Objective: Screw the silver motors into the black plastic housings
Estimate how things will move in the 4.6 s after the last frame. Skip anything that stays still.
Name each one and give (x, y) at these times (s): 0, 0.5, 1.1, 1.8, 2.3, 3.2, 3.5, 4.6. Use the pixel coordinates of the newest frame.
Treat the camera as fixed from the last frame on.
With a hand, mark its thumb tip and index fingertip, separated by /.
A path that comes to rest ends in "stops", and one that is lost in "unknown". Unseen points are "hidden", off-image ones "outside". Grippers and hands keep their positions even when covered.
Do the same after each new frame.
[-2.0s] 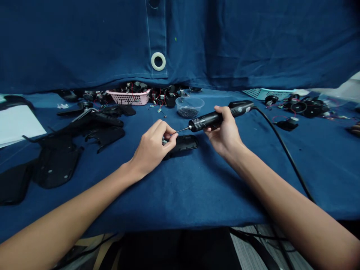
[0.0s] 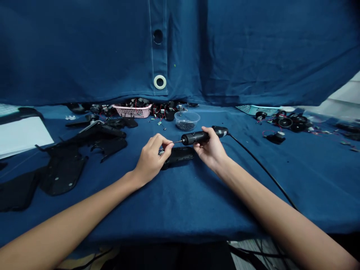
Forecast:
black corded electric screwdriver: (204, 136) (204, 137) (206, 135) (212, 133) (219, 124) (210, 132) (208, 132) (216, 122)
oval black housing with fitted motor: (178, 157) (178, 157) (178, 157) (178, 156) (185, 158) stops
left hand: (170, 145)/(169, 148) (172, 146)/(170, 151) (173, 146)/(171, 144) (173, 169)/(173, 151) (181, 168)/(179, 150) (170, 150)/(169, 154) (170, 147)/(168, 151) (179, 168)/(180, 152)
right hand: (202, 127)/(204, 134) (203, 128)/(205, 135) (204, 126)/(206, 132) (208, 124)/(210, 130) (210, 119)/(213, 126) (205, 121)/(208, 130) (208, 120)/(206, 129) (202, 123)/(203, 127)

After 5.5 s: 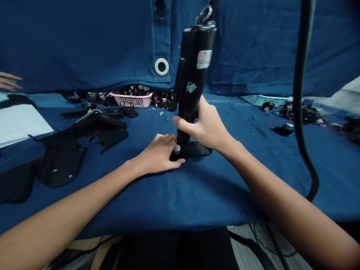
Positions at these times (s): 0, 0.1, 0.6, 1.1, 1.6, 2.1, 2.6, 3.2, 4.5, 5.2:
right hand: (176, 116)/(186, 105) (170, 113)/(178, 104) (170, 98)/(176, 89) (171, 95)/(179, 92) (168, 97)/(177, 92) (169, 97)/(176, 91) (168, 97)/(177, 91) (168, 97)/(176, 90) (170, 94)/(178, 92) (170, 96)/(180, 94)

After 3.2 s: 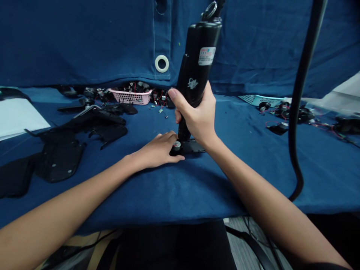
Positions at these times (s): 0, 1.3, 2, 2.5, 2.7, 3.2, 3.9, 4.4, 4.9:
black corded electric screwdriver: (195, 77) (196, 77) (197, 79) (196, 78) (197, 79) (196, 80) (211, 84) (199, 89) (223, 111)
right hand: (172, 92)/(178, 86) (173, 90)/(180, 89) (173, 91)/(182, 90) (173, 90)/(180, 90) (175, 89)/(179, 93) (173, 91)/(174, 95) (177, 133)/(180, 134) (178, 138)/(187, 138) (204, 112)/(202, 118)

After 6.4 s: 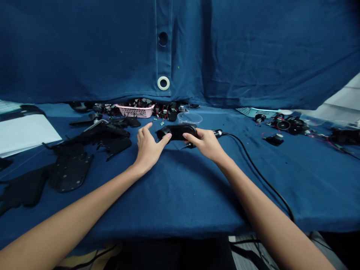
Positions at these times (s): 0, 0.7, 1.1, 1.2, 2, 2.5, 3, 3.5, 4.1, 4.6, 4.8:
oval black housing with fitted motor: (177, 133) (175, 138) (192, 115) (211, 90) (186, 107) stops
silver motor with black base and wires: (275, 140) (275, 140) (275, 140) hidden hidden hidden hidden (188, 164) (183, 161) stops
black plastic housing with prongs: (115, 146) (115, 146) (115, 146) (115, 146) (115, 146) (115, 146) (115, 146) (120, 147) (155, 156) (155, 155) (157, 149)
left hand: (169, 135)/(155, 125) (169, 139)/(168, 142) (169, 131)/(163, 120) (176, 141)/(175, 124) (180, 155)/(183, 148) (176, 151)/(177, 147) (158, 138)/(157, 134) (133, 146)/(133, 138) (160, 140)/(151, 148) (160, 161)/(166, 149) (166, 157)/(165, 143)
right hand: (184, 134)/(188, 142) (179, 139)/(184, 146) (198, 116)/(199, 120) (216, 90)/(216, 95) (192, 113)/(189, 107) unknown

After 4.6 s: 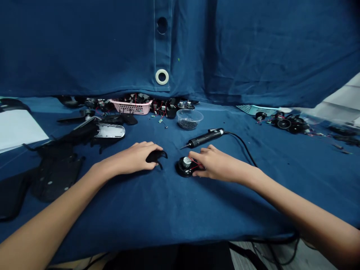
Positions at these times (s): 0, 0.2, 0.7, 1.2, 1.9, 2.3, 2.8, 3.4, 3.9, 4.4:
black plastic housing with prongs: (153, 157) (155, 151) (160, 154) (165, 163) (168, 166) stops
left hand: (158, 164)/(164, 150) (164, 160)/(164, 144) (172, 163)/(171, 143) (174, 171)/(178, 152) (176, 171)/(181, 164) (177, 172)/(182, 164) stops
right hand: (194, 172)/(194, 163) (196, 163)/(195, 161) (202, 155)/(195, 153) (189, 167)/(184, 152) (190, 166)/(185, 159) stops

